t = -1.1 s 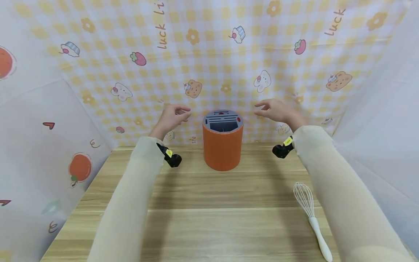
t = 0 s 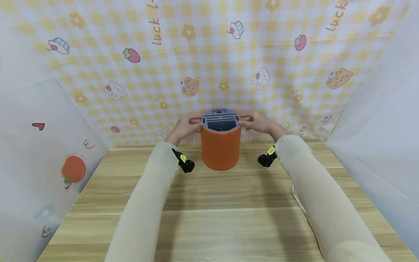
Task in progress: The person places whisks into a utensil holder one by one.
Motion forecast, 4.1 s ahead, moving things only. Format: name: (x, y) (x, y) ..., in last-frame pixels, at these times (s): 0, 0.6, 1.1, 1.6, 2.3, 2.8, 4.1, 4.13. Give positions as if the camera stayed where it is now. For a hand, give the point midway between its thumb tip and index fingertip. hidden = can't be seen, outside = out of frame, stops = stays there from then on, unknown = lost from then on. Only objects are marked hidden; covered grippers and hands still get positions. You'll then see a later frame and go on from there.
orange utensil holder: (221, 140) (221, 141) (221, 143) (221, 147) (221, 154) (222, 160) (223, 182) (224, 182)
left hand: (200, 120) (200, 120) (201, 123) (200, 126) (200, 134) (199, 141) (198, 165) (198, 165)
right hand: (238, 119) (237, 119) (238, 122) (238, 126) (238, 134) (240, 140) (245, 164) (246, 164)

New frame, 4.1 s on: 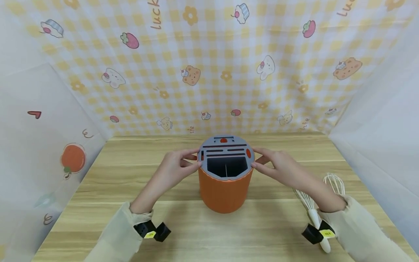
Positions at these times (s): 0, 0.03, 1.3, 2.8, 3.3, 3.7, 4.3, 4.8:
right hand: (248, 157) (248, 158) (286, 170) (319, 213) (315, 218) (313, 219) (313, 219) (316, 213)

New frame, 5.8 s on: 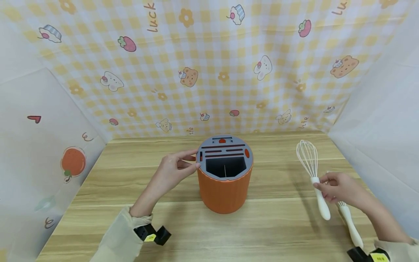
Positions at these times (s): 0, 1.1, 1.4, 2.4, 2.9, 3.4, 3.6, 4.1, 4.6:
white whisk: (315, 180) (306, 151) (304, 143) (282, 120) (267, 117) (250, 115) (240, 116) (224, 123) (213, 134)
right hand: (314, 187) (306, 155) (304, 148) (281, 126) (267, 124) (249, 122) (239, 123) (223, 130) (213, 143)

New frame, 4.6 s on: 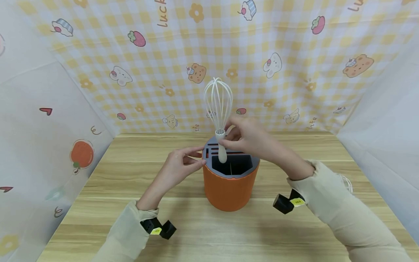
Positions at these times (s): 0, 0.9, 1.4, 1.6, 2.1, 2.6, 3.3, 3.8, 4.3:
white whisk: (220, 132) (215, 160) (222, 163) stops
right hand: (220, 140) (218, 155) (227, 152) (230, 151) (244, 146) (264, 144) (292, 147) (315, 153) (336, 163)

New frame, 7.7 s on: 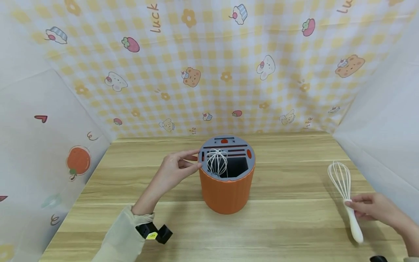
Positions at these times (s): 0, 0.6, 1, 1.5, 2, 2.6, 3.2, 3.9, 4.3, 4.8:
white whisk: (346, 201) (343, 187) (338, 175) (326, 159) (302, 145) (291, 136) (276, 127) (256, 125) (247, 134) (242, 146)

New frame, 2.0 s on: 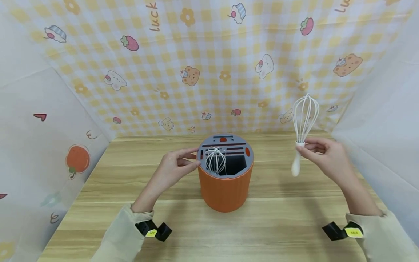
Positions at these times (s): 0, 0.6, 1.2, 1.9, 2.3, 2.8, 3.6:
white whisk: (300, 143) (289, 135) (275, 125) (255, 123) (246, 132) (241, 144) (236, 160)
right hand: (300, 146) (288, 138) (273, 131) (254, 131) (245, 138) (239, 150) (239, 156)

